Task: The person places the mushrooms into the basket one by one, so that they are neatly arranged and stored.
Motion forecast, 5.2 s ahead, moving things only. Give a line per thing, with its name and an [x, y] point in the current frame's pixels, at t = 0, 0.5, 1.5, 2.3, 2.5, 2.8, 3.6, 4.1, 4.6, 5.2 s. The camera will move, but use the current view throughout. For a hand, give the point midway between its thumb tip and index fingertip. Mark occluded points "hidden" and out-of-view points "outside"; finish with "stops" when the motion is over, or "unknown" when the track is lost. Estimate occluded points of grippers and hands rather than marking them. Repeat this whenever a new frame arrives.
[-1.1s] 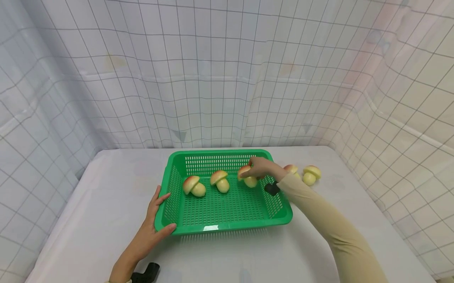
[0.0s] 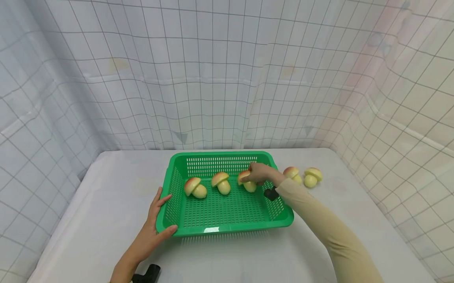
right hand: [237, 177] [236, 176] [239, 171] [294, 147] [306, 154] [311, 165] [309, 170] [307, 171] stops

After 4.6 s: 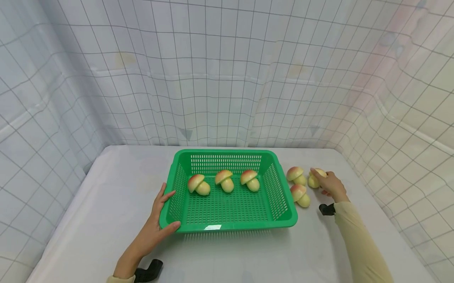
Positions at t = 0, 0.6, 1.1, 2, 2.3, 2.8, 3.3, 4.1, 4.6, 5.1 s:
yellow toy mushroom with reddish cap: [316, 178] [317, 177] [318, 176] [322, 171] [320, 167] [312, 161] [300, 159] [278, 171] [268, 179] [257, 183]
right hand: [311, 174] [311, 175] [313, 173] [317, 166] [315, 162] [307, 156] [294, 155] [268, 166] [258, 175] [247, 179]

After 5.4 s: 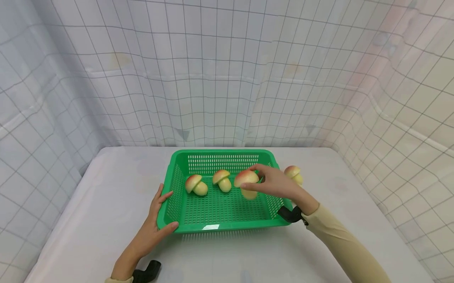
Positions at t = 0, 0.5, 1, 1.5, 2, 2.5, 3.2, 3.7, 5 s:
yellow toy mushroom with reddish cap: [248, 184] [231, 185] [216, 189] [204, 197] [200, 203] [198, 205] [196, 207] stops
right hand: [236, 180] [222, 182] [205, 186] [194, 194] [190, 200] [187, 201] [187, 205] [185, 202] [211, 180]

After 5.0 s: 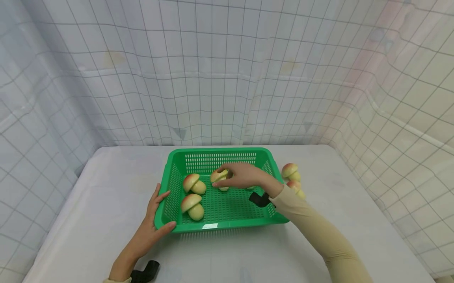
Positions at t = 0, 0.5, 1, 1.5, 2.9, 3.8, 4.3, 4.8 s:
right hand: [209, 179] [254, 153] [278, 152] [287, 162] [285, 168] [287, 170] [290, 169] [293, 167]

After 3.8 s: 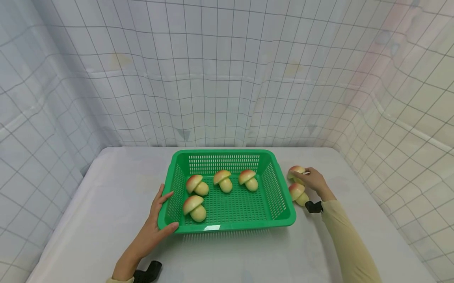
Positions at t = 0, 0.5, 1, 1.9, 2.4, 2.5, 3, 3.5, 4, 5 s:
yellow toy mushroom with reddish cap: [297, 175] [299, 174] [301, 174] [304, 165] [295, 159] [292, 159] [277, 165] [263, 175] [252, 182] [230, 201]
right hand: [291, 173] [293, 171] [296, 170] [298, 161] [289, 156] [286, 156] [268, 163] [254, 175] [243, 181] [223, 198]

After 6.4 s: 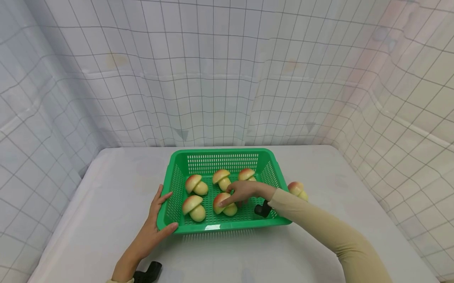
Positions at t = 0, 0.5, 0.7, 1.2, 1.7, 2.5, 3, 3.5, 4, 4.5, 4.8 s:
right hand: [217, 203] [218, 199] [223, 192] [263, 158] [288, 174] [287, 186] [287, 187] [288, 187] [289, 186] [292, 185] [295, 184]

